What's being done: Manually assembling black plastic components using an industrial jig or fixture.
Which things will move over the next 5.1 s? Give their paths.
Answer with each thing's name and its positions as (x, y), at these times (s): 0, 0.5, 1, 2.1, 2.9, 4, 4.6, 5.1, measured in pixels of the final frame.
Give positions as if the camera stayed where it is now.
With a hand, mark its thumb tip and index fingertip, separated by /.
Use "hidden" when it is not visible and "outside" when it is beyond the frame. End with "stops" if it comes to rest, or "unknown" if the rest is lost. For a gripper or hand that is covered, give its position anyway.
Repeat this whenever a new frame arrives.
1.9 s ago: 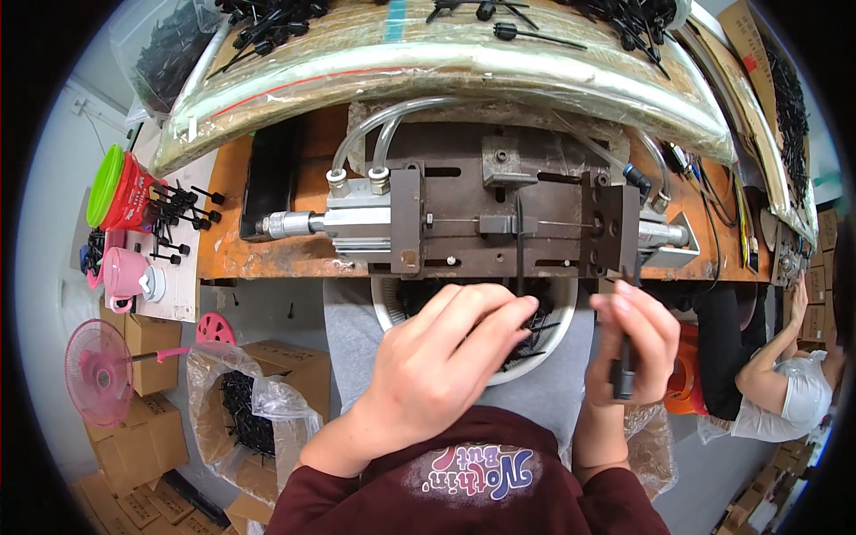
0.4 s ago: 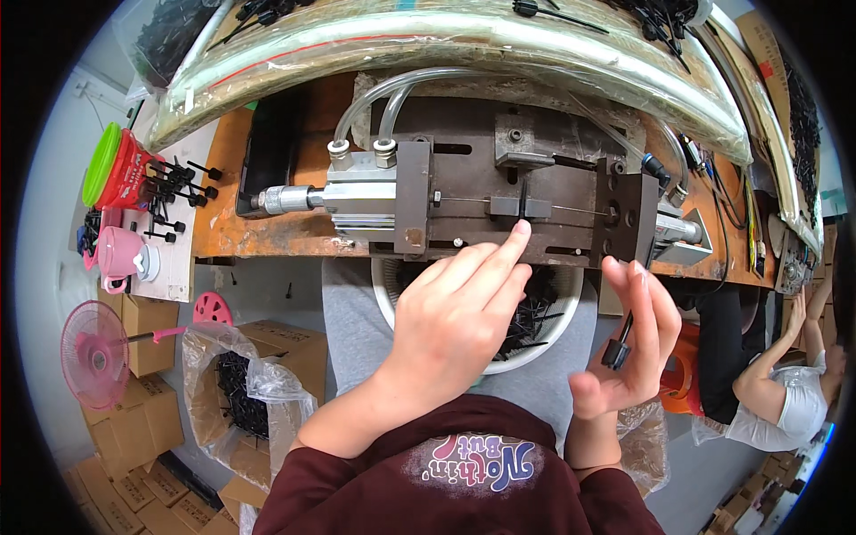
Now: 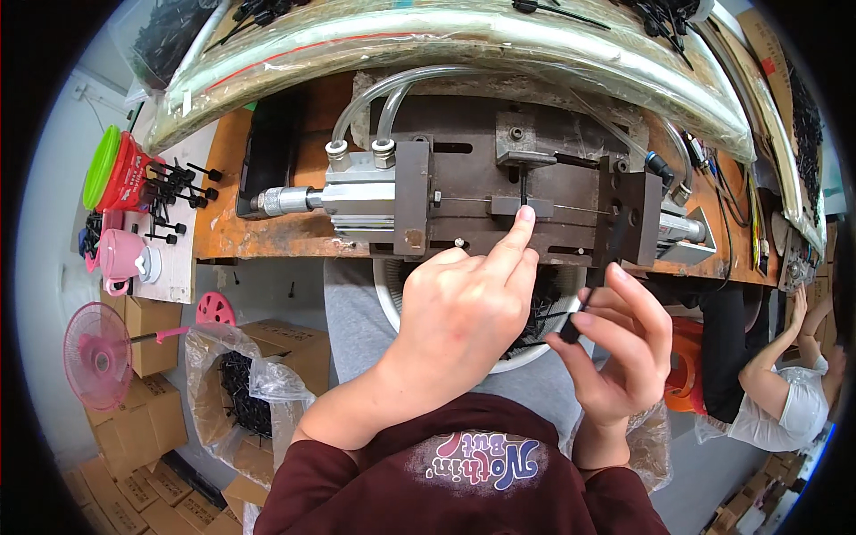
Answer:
black plastic stem: (524, 201) (509, 276) hidden hidden hidden hidden hidden hidden
black plastic stem: (590, 292) (546, 230) (525, 196) hidden hidden hidden hidden hidden
bunch of black plastic stems: hidden hidden hidden (532, 4) (701, 71) (639, 302) (686, 309) (583, 11)
left hand: (519, 285)/(522, 257) (496, 362)/(502, 330) (508, 383)/(516, 354) (490, 382)/(504, 361) (491, 306)/(491, 222) (522, 293)/(528, 260) (514, 292)/(523, 264) (521, 297)/(517, 261)
right hand: (548, 335)/(584, 314) (539, 300)/(546, 279) (529, 289)/(534, 263) (557, 4)/outside (660, 59)/(631, 57) (596, 286)/(601, 297) (645, 285)/(656, 251) (614, 20)/outside

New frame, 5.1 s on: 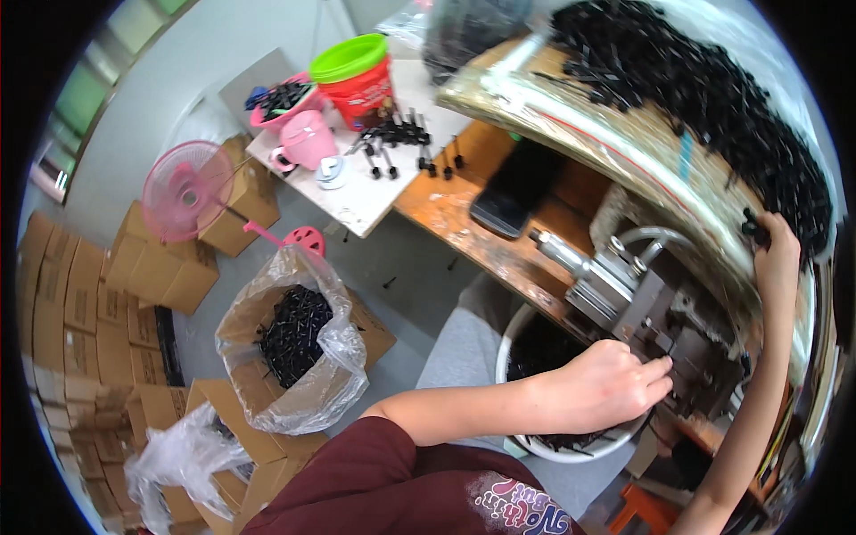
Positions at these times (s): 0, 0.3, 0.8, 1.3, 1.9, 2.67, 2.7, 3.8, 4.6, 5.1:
pink mug with steel interior: (308, 142) (308, 142) (328, 141) (319, 139) (355, 265) (363, 335) (362, 335) (278, 459) (248, 481) (273, 484)
translucent pink mug lid: (301, 127) (301, 127) (318, 125) (309, 121) (346, 245) (349, 331) (347, 331) (421, 298) hidden hidden
left hand: (641, 400)/(654, 376) (321, 145)/(323, 134) (296, 142)/(300, 159) (281, 138)/(295, 151) (276, 251)/(294, 269) (293, 315)/(309, 328) (292, 316)/(307, 329) (147, 410)/(185, 414) (156, 524)/(133, 466) (160, 486)/(132, 437)
right hand: (769, 245)/(767, 217) (774, 242)/(772, 205) (725, 313)/(735, 285) (547, 395)/(543, 382) (393, 355)/(363, 282) (367, 369)/(297, 306) (364, 370)/(292, 305) (425, 307)/(396, 264) (408, 340)/(381, 291) (348, 325)/(367, 262)

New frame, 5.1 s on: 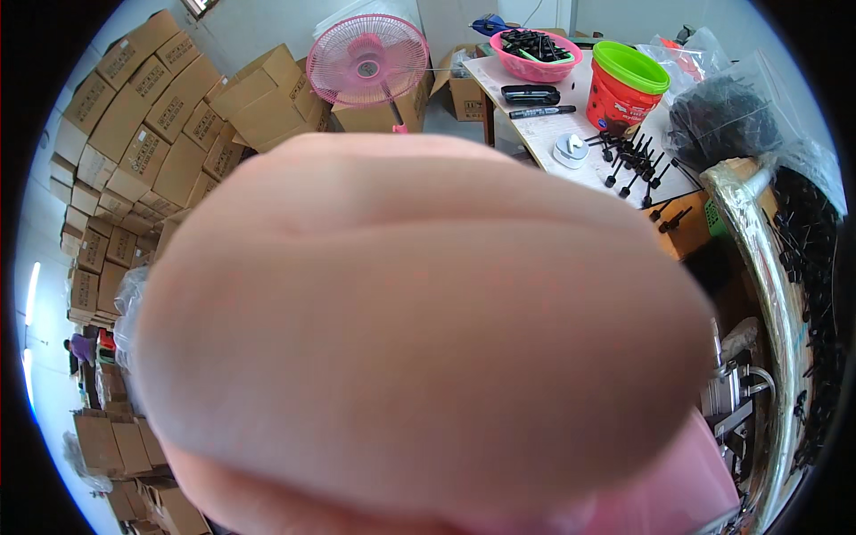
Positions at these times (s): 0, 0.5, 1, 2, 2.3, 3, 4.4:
pink mug with steel interior: (662, 484) (551, 377) (547, 319) (527, 105) (547, 107) (588, 115) (588, 115)
translucent pink mug lid: hidden (632, 265) (569, 317) (532, 86) (554, 88) (598, 104) (598, 104)
bunch of black plastic stems: (800, 405) (800, 405) (800, 405) (800, 405) (800, 405) (800, 405) (698, 533)
left hand: (410, 496)/(334, 379) (515, 259)/(476, 299) (523, 237)/(504, 268) (494, 86)/(496, 105) (521, 87)/(520, 110) (563, 84)/(534, 48) (676, 486)/(699, 479)
right hand: (586, 317)/(590, 260) (671, 279)/(621, 221) (550, 400)/(571, 243) (560, 445)/(573, 428) (571, 447)/(577, 433) (634, 466)/(649, 451) (706, 511)/(725, 512)

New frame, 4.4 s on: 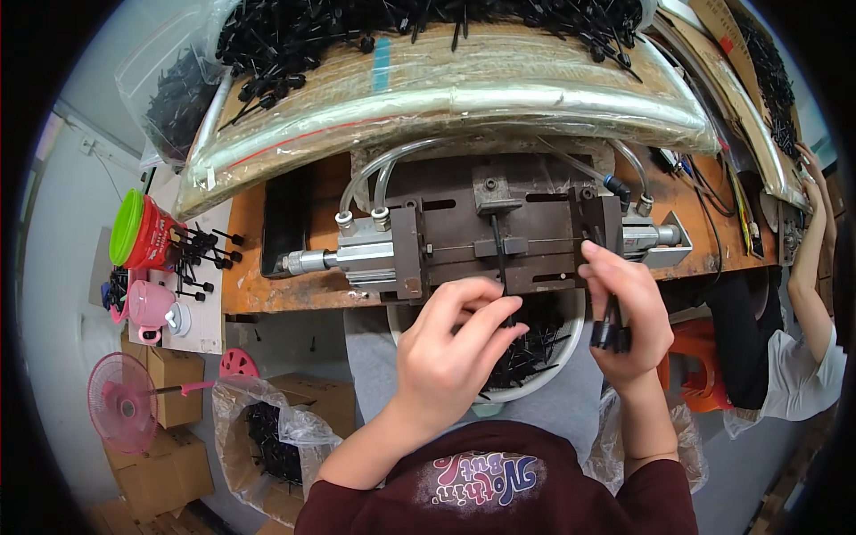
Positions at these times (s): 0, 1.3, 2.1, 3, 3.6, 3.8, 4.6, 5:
bunch of black plastic stems: (610, 318) (570, 353) hidden hidden hidden hidden hidden hidden
black plastic stem: hidden (523, 291) (499, 242) hidden hidden hidden hidden hidden
black plastic stem: hidden hidden (555, 338) (503, 239) hidden hidden hidden hidden
large clump of black plastic stems: hidden hidden hidden hidden hidden hidden (298, 32) (317, 21)
left hand: (513, 330)/(510, 302) (527, 352)/(531, 324) (501, 313)/(504, 291) (511, 407)/(515, 379) (450, 377)/(455, 361) (435, 384)/(437, 365) (434, 372)/(422, 345) (433, 370)/(419, 344)
right hand: (587, 283)/(599, 261) (556, 327)/(550, 290) (538, 354)/(560, 330) (513, 314)/(514, 298) outside outside (298, 23)/outside (323, 1)/outside

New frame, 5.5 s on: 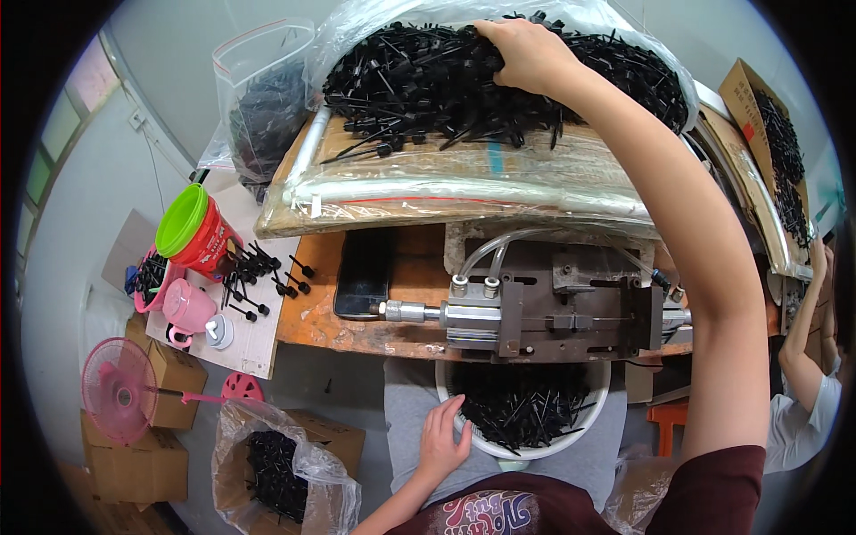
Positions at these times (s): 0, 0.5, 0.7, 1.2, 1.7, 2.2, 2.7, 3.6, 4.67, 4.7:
large clump of black plastic stems: (488, 80) (563, 117) (577, 129) (583, 155) stops
bunch of black plastic stems: hidden hidden hidden hidden hidden (581, 148) (612, 80) (670, 351) (677, 398) (672, 402)
black plastic stem: hidden hidden hidden hidden hidden hidden hidden (616, 425) (565, 317) (565, 316)
left hand: (468, 423)/(461, 397) (466, 426)/(458, 400) (466, 427)/(453, 399) (469, 435)/(448, 400) (539, 446)/(546, 433) (528, 460)/(533, 442) (529, 462)/(538, 445) (591, 461)/(608, 431) (557, 380)/(566, 358) (558, 384)/(568, 359)
right hand: (504, 72)/(481, 24) (584, 135)/(578, 85) (590, 148)/(592, 105) (599, 159)/(600, 139) (575, 163)/(546, 122) (581, 154)/(585, 139) (600, 111)/(606, 100) (649, 356)/(641, 355) (635, 379)/(648, 362) (631, 380)/(645, 363)

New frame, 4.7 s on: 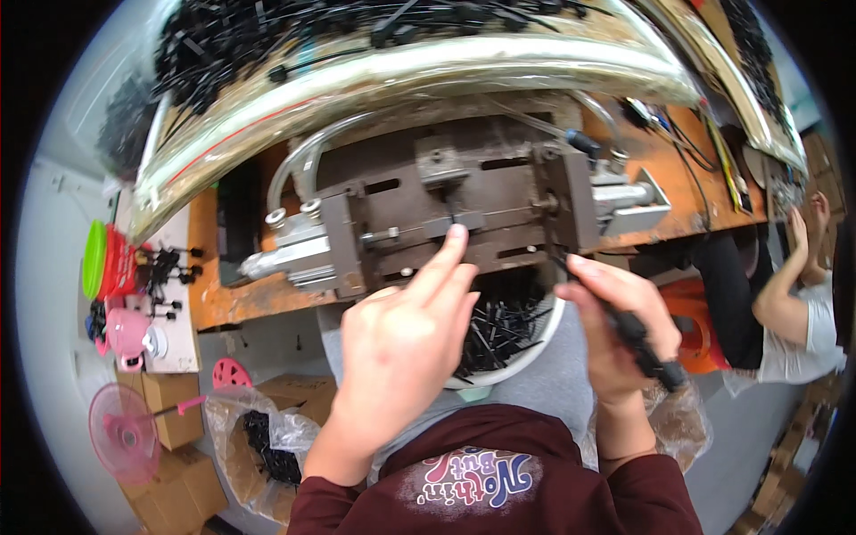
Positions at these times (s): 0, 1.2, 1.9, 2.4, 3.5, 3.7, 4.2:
bunch of black plastic stems: (631, 329) (589, 359) (529, 371) (532, 397) hidden hidden hidden
black plastic stem: hidden hidden hidden (452, 330) (440, 234) stops
black plastic stem: hidden hidden hidden hidden (504, 328) (504, 323) (519, 315)
left hand: (465, 309)/(467, 275) (466, 300)/(469, 271) (489, 391)/(502, 343) (450, 371)/(454, 344) (436, 291)/(446, 268) stops
right hand: (565, 296)/(577, 271) (546, 312)/(556, 288) (514, 352)/(521, 306) (529, 375)/(542, 335) (472, 413)/(498, 375) (473, 409)/(497, 372) (479, 403)/(502, 365)

